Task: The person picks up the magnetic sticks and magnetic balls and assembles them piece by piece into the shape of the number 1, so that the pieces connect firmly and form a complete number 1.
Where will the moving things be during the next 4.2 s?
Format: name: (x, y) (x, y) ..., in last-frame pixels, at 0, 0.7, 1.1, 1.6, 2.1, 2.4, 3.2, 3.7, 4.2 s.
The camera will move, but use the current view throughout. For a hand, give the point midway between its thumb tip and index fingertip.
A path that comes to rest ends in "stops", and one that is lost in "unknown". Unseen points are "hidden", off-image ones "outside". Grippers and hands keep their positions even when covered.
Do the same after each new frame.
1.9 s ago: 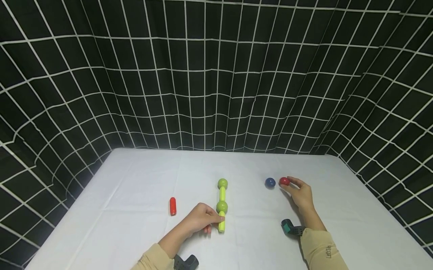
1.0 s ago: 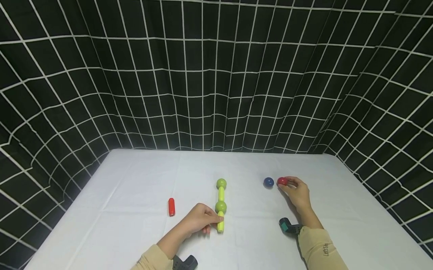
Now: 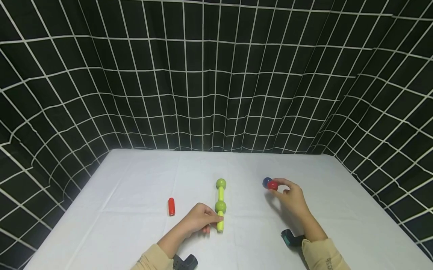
red magnetic ball: (273, 185) (252, 201) (245, 211) (240, 214) (233, 222) (229, 227) (221, 234) stops
right hand: (276, 185) (254, 202) (247, 213) (243, 216) (236, 224) (231, 231) (224, 237) stops

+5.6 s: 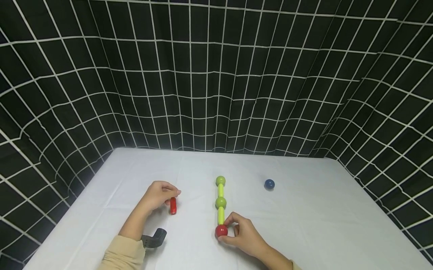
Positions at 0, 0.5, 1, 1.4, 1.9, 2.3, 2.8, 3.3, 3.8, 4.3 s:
green magnetic ball-and-stick chain: (221, 202) (221, 202) (221, 202) (221, 202) (222, 197) (220, 192) (220, 189) (220, 188) (219, 187) hidden
red magnetic ball: (221, 231) (221, 231) (221, 231) (221, 230) (223, 223) (222, 217) (221, 213) (220, 212) (219, 211) hidden
red magnetic stick: (173, 205) (173, 206) (174, 205) (174, 204) (184, 203) (192, 205) (201, 212) (206, 220) (209, 224) (211, 224)
left hand: (182, 193) (177, 204) (177, 207) (178, 205) (189, 204) (197, 207) (206, 215) (212, 222) (215, 227) (216, 227)
right hand: (225, 234) (225, 234) (225, 234) (225, 233) (227, 226) (226, 218) (225, 214) (224, 212) (223, 211) unknown

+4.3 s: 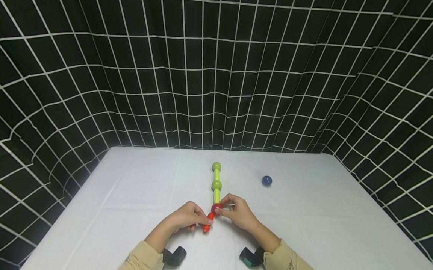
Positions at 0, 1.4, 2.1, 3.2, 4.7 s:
left hand: (214, 225) (216, 226) (221, 227) stops

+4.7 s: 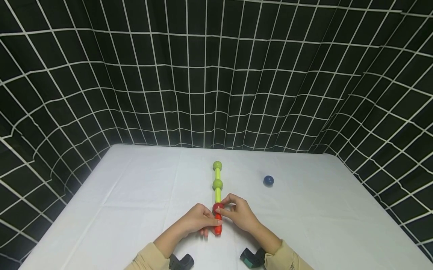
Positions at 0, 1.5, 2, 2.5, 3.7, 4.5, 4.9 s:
blue magnetic ball: (269, 180) (269, 180) (269, 180) (269, 181) (269, 185) (261, 193) (251, 201)

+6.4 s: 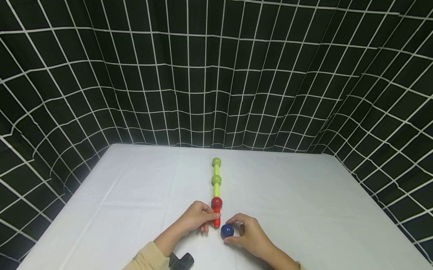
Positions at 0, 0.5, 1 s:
blue magnetic ball: (227, 231) (218, 236) (216, 236)
right hand: (229, 234) (219, 239) (218, 238)

